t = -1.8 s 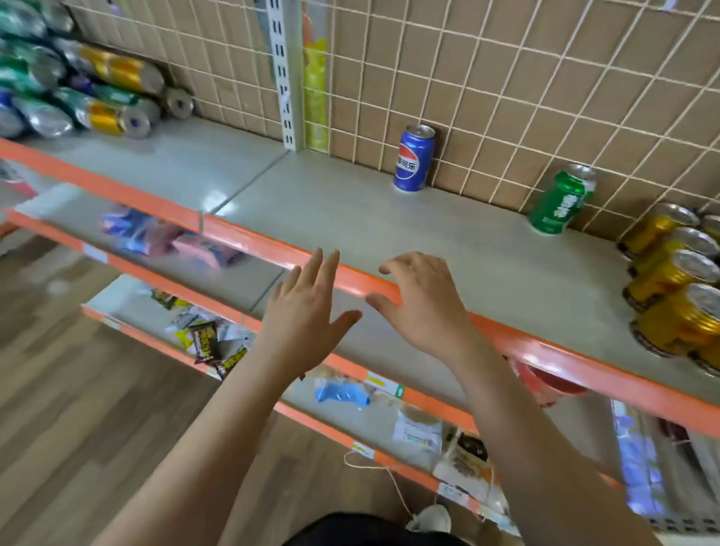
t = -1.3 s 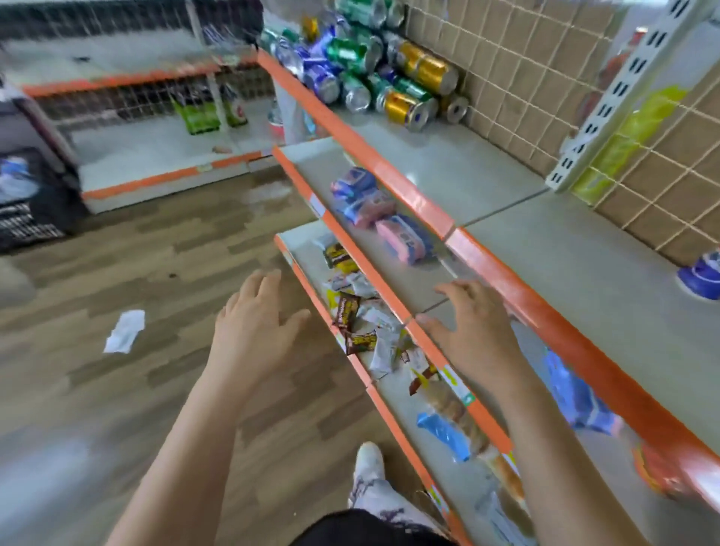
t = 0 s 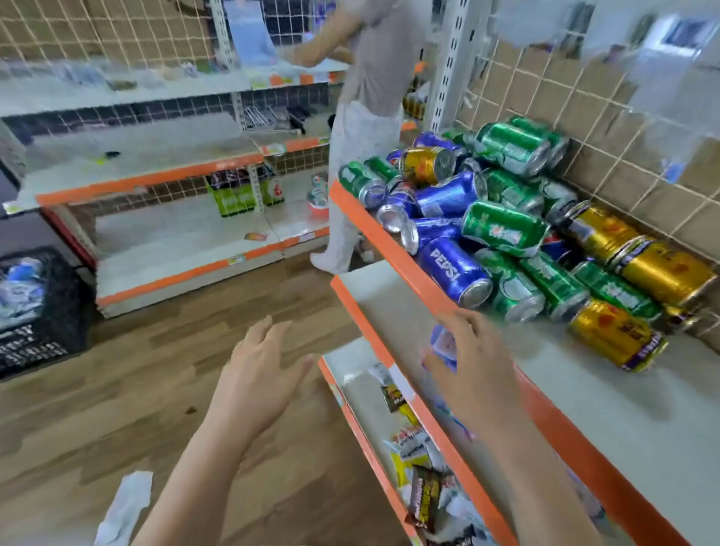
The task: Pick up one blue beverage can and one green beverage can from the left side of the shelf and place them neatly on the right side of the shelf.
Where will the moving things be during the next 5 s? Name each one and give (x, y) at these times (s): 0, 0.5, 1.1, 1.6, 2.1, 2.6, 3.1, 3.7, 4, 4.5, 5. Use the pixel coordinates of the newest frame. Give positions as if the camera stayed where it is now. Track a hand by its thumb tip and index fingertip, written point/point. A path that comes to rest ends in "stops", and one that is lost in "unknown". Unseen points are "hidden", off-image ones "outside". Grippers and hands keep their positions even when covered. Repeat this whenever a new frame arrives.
blue Pepsi can: (450, 196) (450, 196) (474, 209) (475, 199) (524, 215) outside outside hidden hidden outside outside
green Sprite can: (504, 227) (504, 227) (507, 231) (503, 203) (578, 287) outside hidden hidden hidden hidden hidden
left hand: (310, 348)/(289, 312) (386, 216)/(379, 189) (462, 210)/(498, 173) (472, 196)/(497, 148) (536, 207)/(566, 153) outside unknown
right hand: (426, 349)/(431, 323) (473, 240)/(492, 229) (518, 212)/(548, 218) (499, 178)/(555, 172) (597, 239)/(672, 253) outside unknown

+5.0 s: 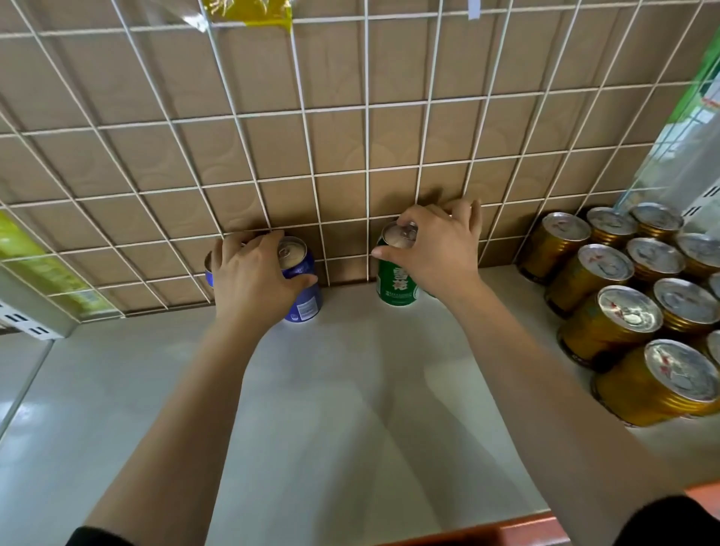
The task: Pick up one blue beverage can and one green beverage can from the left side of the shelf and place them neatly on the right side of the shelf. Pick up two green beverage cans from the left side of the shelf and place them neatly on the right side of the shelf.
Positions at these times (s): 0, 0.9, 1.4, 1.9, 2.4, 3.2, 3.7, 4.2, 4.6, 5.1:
left hand: (313, 272)/(280, 231) (302, 272)/(287, 231) (310, 278)/(277, 221) (286, 345)/(245, 278) (178, 507)/(147, 457) unknown
right hand: (372, 244)/(401, 224) (393, 263)/(399, 229) (399, 273)/(393, 225) (364, 371)/(376, 313) (331, 540)/(353, 458) outside outside outside outside outside

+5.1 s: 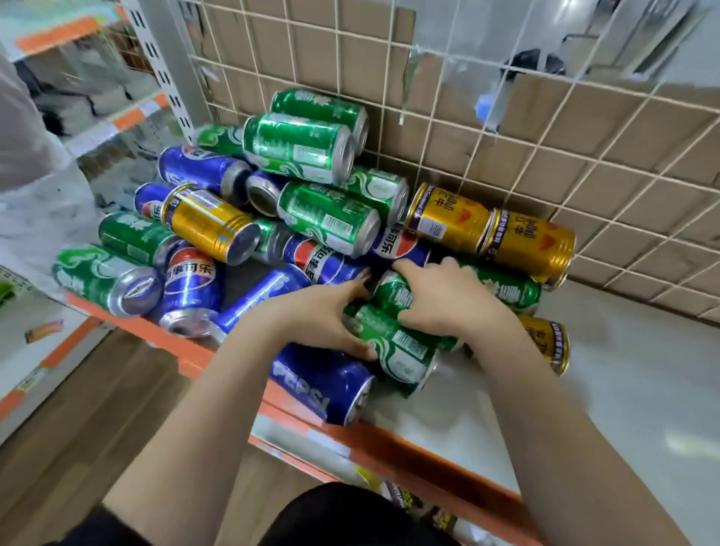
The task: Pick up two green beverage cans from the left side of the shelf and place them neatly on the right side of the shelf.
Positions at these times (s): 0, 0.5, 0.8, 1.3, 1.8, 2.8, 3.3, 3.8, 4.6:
green Sprite can: (391, 347) (399, 341) (384, 310) (413, 314) outside outside outside outside outside
green Sprite can: (411, 304) (423, 287) (440, 272) (494, 326) outside outside outside outside outside
left hand: (376, 354)/(372, 289) (392, 348)/(381, 291) (405, 317)/(402, 258) (450, 315)/(435, 238) outside outside outside outside outside
right hand: (398, 307)/(394, 259) (405, 294)/(422, 228) (417, 287)/(456, 234) (500, 285)/(519, 271) outside outside outside outside outside

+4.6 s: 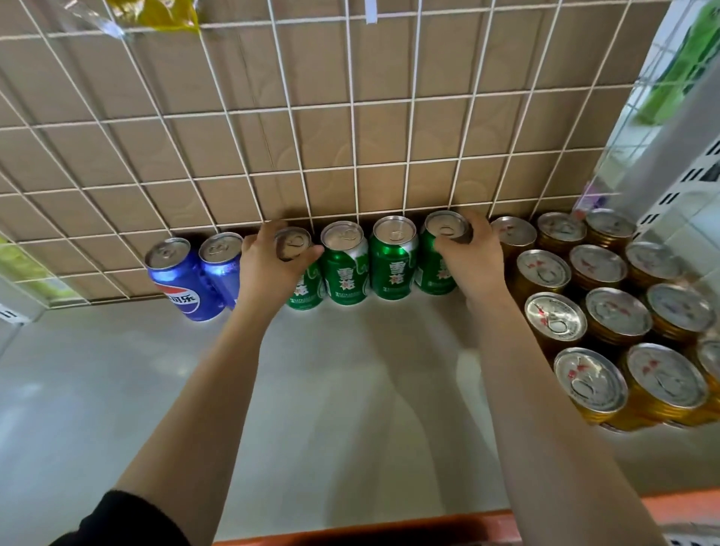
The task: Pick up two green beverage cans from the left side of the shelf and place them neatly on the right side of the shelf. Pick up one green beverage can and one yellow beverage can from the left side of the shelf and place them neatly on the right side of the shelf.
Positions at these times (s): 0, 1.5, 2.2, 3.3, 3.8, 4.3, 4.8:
left hand: (324, 245)/(292, 225) (293, 378)/(232, 329) outside outside outside outside outside
right hand: (430, 236)/(450, 213) (461, 346)/(495, 310) (204, 492)/(212, 436) outside outside outside outside

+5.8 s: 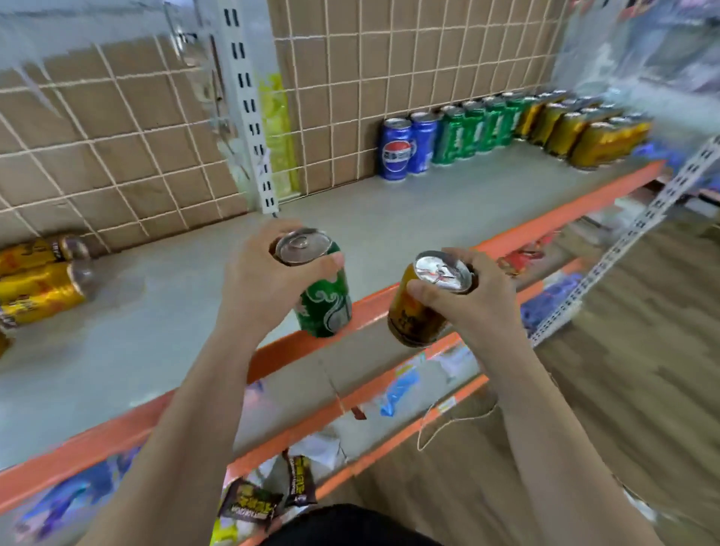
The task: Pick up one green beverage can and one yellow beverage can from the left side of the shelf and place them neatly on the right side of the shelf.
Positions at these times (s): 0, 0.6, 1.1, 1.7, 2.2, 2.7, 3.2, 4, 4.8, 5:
green Sprite can: (317, 284) (536, 216) (557, 137) (542, 121) (541, 113) (539, 114) (542, 113) (547, 111) stops
yellow Red Bull can: (426, 298) (590, 255) (617, 168) (606, 127) (605, 82) (556, 70) (542, 79) stops
left hand: (349, 257)/(317, 235) (570, 197)/(542, 185) (579, 124)/(556, 114) (549, 116)/(524, 111) (541, 112)/(512, 102) (538, 109)/(508, 101) (540, 113)/(510, 100) (544, 107)/(506, 106) (545, 108)/(515, 105) (543, 112)/(514, 106)
right hand: (407, 288)/(435, 254) (580, 241)/(599, 215) (609, 156)/(620, 135) (606, 124)/(598, 102) (613, 72)/(595, 61) (557, 56)/(548, 51) (544, 67)/(536, 55) (544, 69)/(535, 63) (546, 68)/(537, 61) (548, 73)/(544, 52)

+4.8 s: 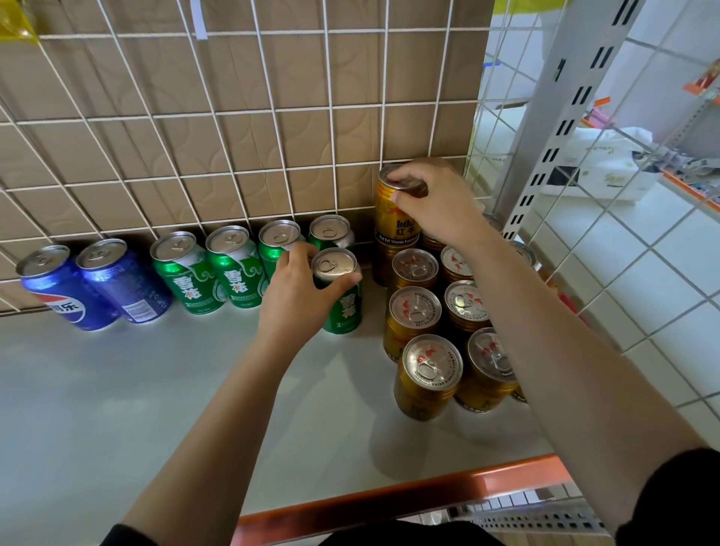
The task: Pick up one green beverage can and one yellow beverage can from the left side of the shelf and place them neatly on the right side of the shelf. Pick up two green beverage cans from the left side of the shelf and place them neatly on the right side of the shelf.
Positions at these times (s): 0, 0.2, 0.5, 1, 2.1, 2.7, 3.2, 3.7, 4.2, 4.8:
green Sprite can: (339, 290) (336, 292) (332, 297) (324, 322) hidden hidden hidden hidden hidden hidden
left hand: (357, 272)/(316, 248) (352, 278)/(319, 248) (344, 287)/(310, 243) (256, 404)/(207, 363) unknown
right hand: (394, 190)/(389, 171) (390, 202)/(404, 156) (389, 248)/(407, 199) (380, 388)/(394, 328) outside outside outside outside outside outside

